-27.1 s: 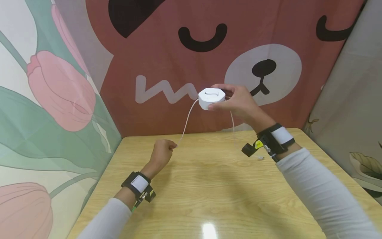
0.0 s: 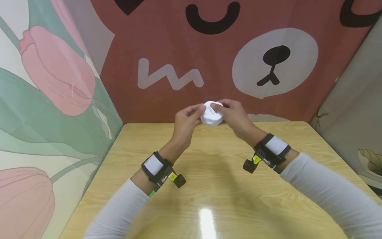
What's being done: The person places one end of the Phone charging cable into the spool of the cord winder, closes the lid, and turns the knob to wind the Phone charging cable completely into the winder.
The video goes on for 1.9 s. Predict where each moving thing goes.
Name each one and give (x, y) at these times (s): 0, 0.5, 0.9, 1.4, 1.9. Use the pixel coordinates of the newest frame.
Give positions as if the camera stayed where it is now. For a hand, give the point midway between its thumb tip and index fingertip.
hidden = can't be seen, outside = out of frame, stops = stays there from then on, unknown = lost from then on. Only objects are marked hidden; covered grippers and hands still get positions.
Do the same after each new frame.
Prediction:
white hexagonal cord winder: hidden (213, 140) (212, 150) (210, 154) (209, 155)

